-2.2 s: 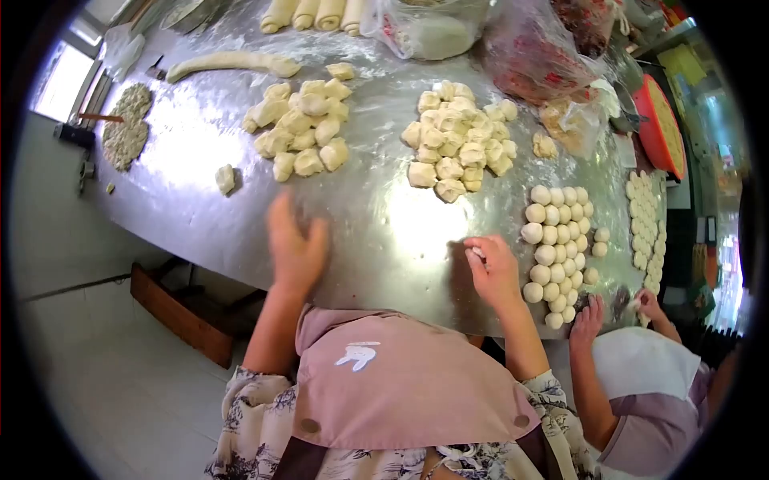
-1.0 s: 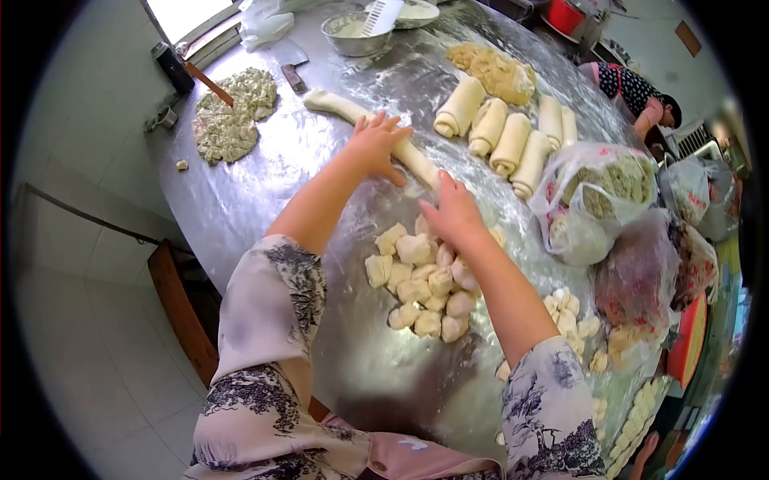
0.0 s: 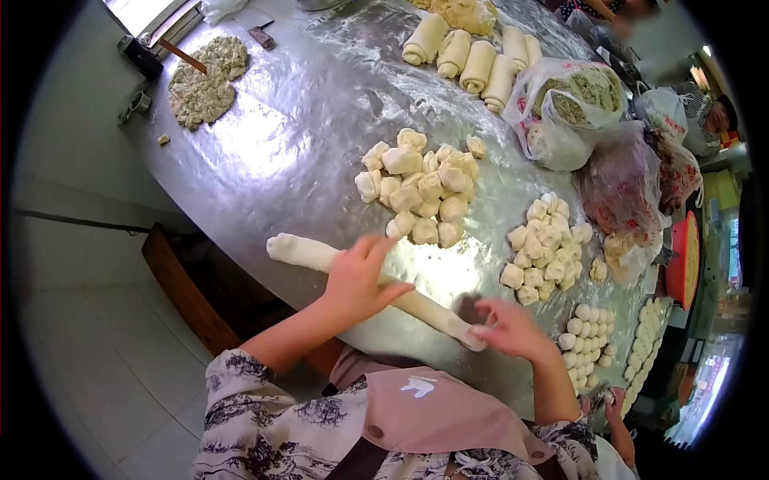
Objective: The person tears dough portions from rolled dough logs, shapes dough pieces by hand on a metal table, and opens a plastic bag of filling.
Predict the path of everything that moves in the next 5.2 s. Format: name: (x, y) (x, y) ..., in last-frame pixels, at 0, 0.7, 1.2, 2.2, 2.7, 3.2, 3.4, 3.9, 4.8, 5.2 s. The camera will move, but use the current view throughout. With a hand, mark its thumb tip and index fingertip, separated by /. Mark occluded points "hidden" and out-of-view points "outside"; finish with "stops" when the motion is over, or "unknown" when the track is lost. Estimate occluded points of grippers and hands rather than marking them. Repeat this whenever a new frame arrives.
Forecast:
long dough log: (382, 286) (373, 278) (373, 278) (428, 327) (438, 327) (447, 343) (428, 332) (411, 322) (407, 320) (390, 314)
pile of torn dough pieces: (418, 188) (349, 106) (341, 103) stops
torn dough piece: (476, 146) (476, 146) (411, 117) hidden hidden hidden hidden hidden hidden hidden
torn dough piece: hidden hidden hidden hidden hidden hidden hidden (492, 207) (383, 165) (383, 165)
torn dough piece: hidden hidden hidden hidden hidden hidden hidden hidden (460, 279) (453, 141)
left hand: (405, 291)/(393, 241) (329, 138)/(302, 101) (338, 263)/(320, 207) (386, 319)/(389, 281) (420, 338)/(416, 302) (506, 338)/(507, 320) (496, 330)/(499, 315) (500, 330)/(498, 316) (473, 309)/(471, 299) (473, 313)/(469, 276)
right hand: (472, 330)/(478, 302) (353, 138)/(378, 93) (404, 119)/(435, 107) (471, 358)/(490, 337) (481, 357)/(501, 339) (517, 324)/(524, 315) (506, 313)/(512, 312) (493, 217)/(493, 211) (463, 296)/(475, 286) (481, 164)/(480, 144)

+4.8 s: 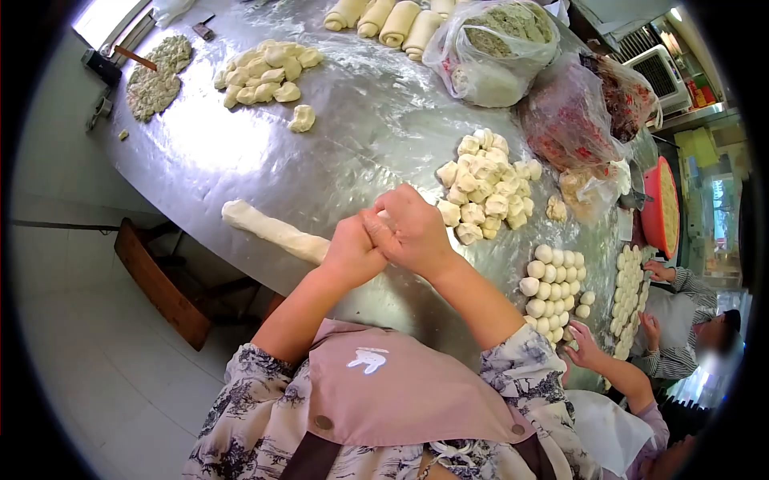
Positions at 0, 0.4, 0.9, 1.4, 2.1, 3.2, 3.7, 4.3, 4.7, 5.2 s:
long dough log: (310, 247) (298, 245) (293, 243) (285, 238) (288, 241) (289, 243) (286, 237) (299, 239) (301, 233) (305, 228)
torn dough piece: (384, 217) (365, 86) (311, 74) (311, 74) (311, 74) (311, 74) (311, 74) hidden hidden hidden
left hand: (392, 240)/(390, 231) (390, 243)/(380, 203) (379, 239)/(371, 184) (369, 237)/(369, 224) (376, 230)/(338, 169) (375, 228)/(324, 161) (365, 232)/(370, 199) (383, 235)/(367, 184) (385, 227)/(355, 162) (377, 231)/(374, 220)
right hand: (366, 219)/(380, 208) (365, 86)/(375, 75) (351, 226)/(361, 212) (341, 204)/(356, 199) (342, 225)/(346, 212) (326, 168)/(334, 131) (345, 206)/(351, 198) (334, 79)/(352, 56) (354, 213)/(362, 204) (356, 192)/(366, 189)

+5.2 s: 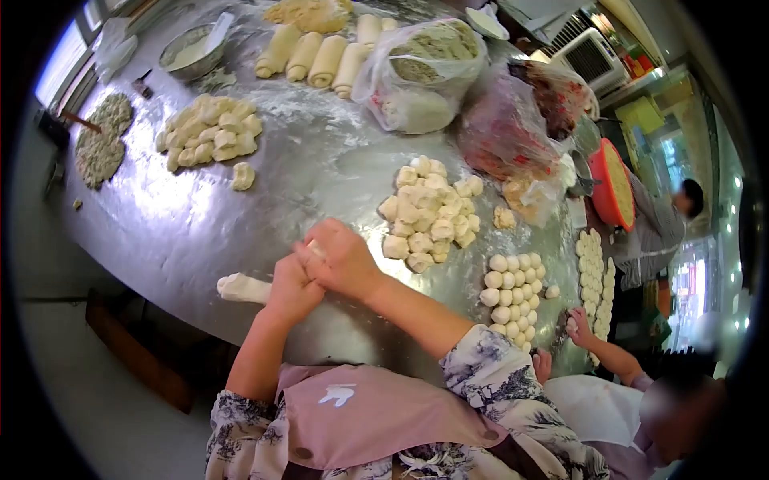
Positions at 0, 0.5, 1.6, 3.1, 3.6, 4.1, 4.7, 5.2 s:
long dough log: (262, 290) (293, 293) (287, 285) (298, 285) (320, 288) (331, 287) (291, 82) (270, 41)
torn dough piece: (315, 250) (262, 99) (245, 74) stops
left hand: (329, 279)/(325, 269) (349, 290)/(310, 226) (329, 270)/(326, 262) (332, 272)/(331, 263) (368, 308)/(369, 257) (324, 310)/(318, 284) (258, 37)/(259, 31) (258, 216)/(245, 195)
right hand: (302, 249)/(311, 244) (259, 141)/(273, 117) (302, 242)/(312, 237) (307, 245)/(320, 237) (254, 143)/(265, 119) (328, 319)/(329, 277) (281, 88)/(275, 99) (306, 182)/(314, 170)

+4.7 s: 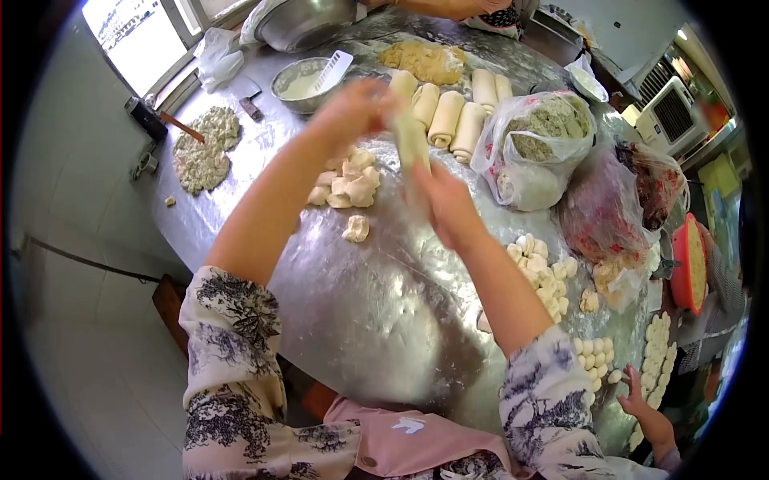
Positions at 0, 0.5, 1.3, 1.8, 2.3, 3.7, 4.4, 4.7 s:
long dough log: (408, 134) (390, 88) stops
plastic bag of dark filling: (655, 182) (655, 182) (655, 182) hidden hidden (679, 214) (502, 401) (509, 403)
small dough scrap: (506, 391) (506, 391) (506, 391) (506, 391) (604, 315) hidden hidden hidden
left hand: (391, 99)/(389, 89) (369, 273)/(358, 249) (487, 353)/(490, 305) (497, 346)/(499, 305) (467, 355)/(470, 323) (467, 356)/(467, 330) (485, 411)/(501, 396) (508, 419)/(512, 407)
right hand: (416, 163)/(405, 167) (423, 251)/(430, 238) (533, 378)/(537, 368) (504, 397)/(515, 379) (605, 320)/(610, 311) (709, 165)/(704, 166) (512, 431)/(524, 422) (526, 436)/(534, 428)

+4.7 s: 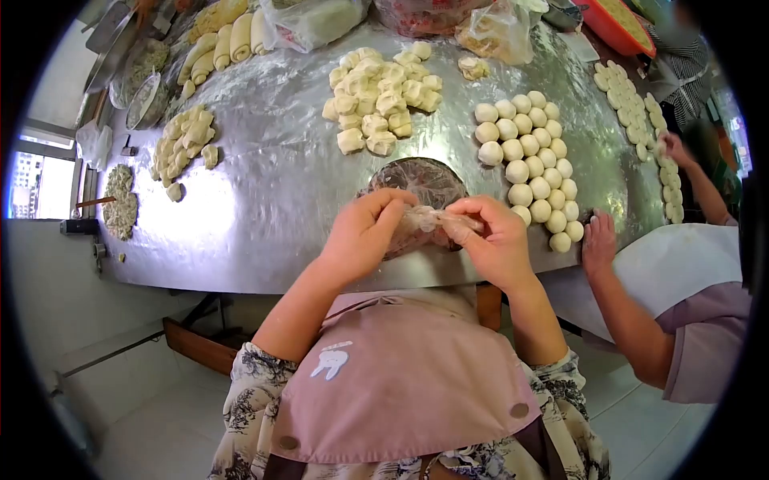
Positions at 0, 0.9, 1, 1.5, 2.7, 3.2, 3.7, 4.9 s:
plastic bag of dark filling: (415, 204) (403, 201) (404, 201) (403, 198) (412, 202) (414, 202) (408, 214) (398, 216)
left hand: (405, 217)/(408, 202) (416, 238)/(408, 229) (411, 230)/(412, 222) (416, 221)/(415, 210) (390, 235)/(376, 228) (393, 244)/(371, 236) (357, 242)/(337, 253) (288, 215)/(301, 209)
right hand: (448, 228)/(452, 212) (434, 249)/(435, 211) (437, 247)/(439, 218) (430, 226)/(434, 218) (451, 207)/(449, 197) (454, 219)/(446, 197) (474, 187)/(462, 195) (470, 228)/(467, 213)

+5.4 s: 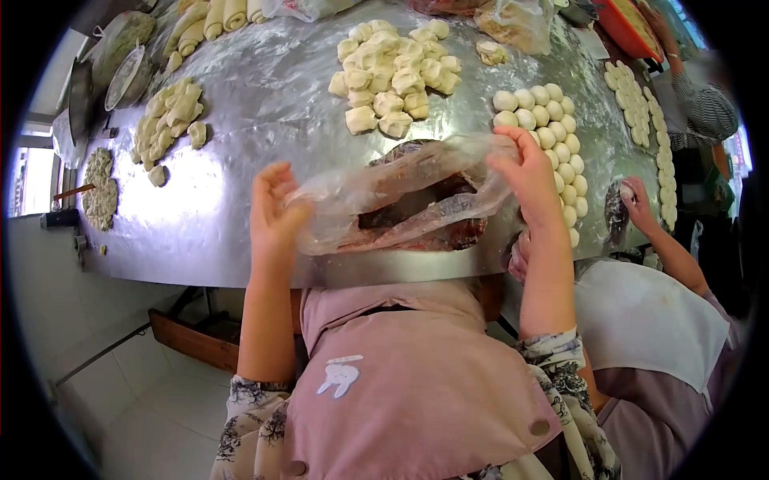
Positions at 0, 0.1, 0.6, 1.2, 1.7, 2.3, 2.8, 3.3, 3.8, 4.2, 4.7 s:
plastic bag of dark filling: (415, 198) (417, 197) (404, 198) (404, 189) (414, 187) (419, 190) (413, 194) (412, 187) (438, 180) (448, 174) (451, 185)
left hand: (303, 199)/(289, 166) (348, 205)/(321, 151) (358, 165)/(348, 164) (365, 146)/(357, 150) (371, 154)/(361, 135) (409, 163)/(396, 153) (320, 204)/(304, 174) (344, 227)/(339, 198) (395, 204)/(385, 151) (416, 187)/(403, 145) (400, 198)/(388, 158)
right hand: (488, 156)/(494, 129) (473, 168)/(493, 126) (447, 183)/(460, 163) (459, 153)/(471, 157) (485, 168)/(495, 162) (456, 179)/(476, 165) (482, 217)/(507, 186) (469, 216)/(484, 174) (479, 219)/(488, 184) (477, 221)/(491, 181) (461, 247)/(462, 238)

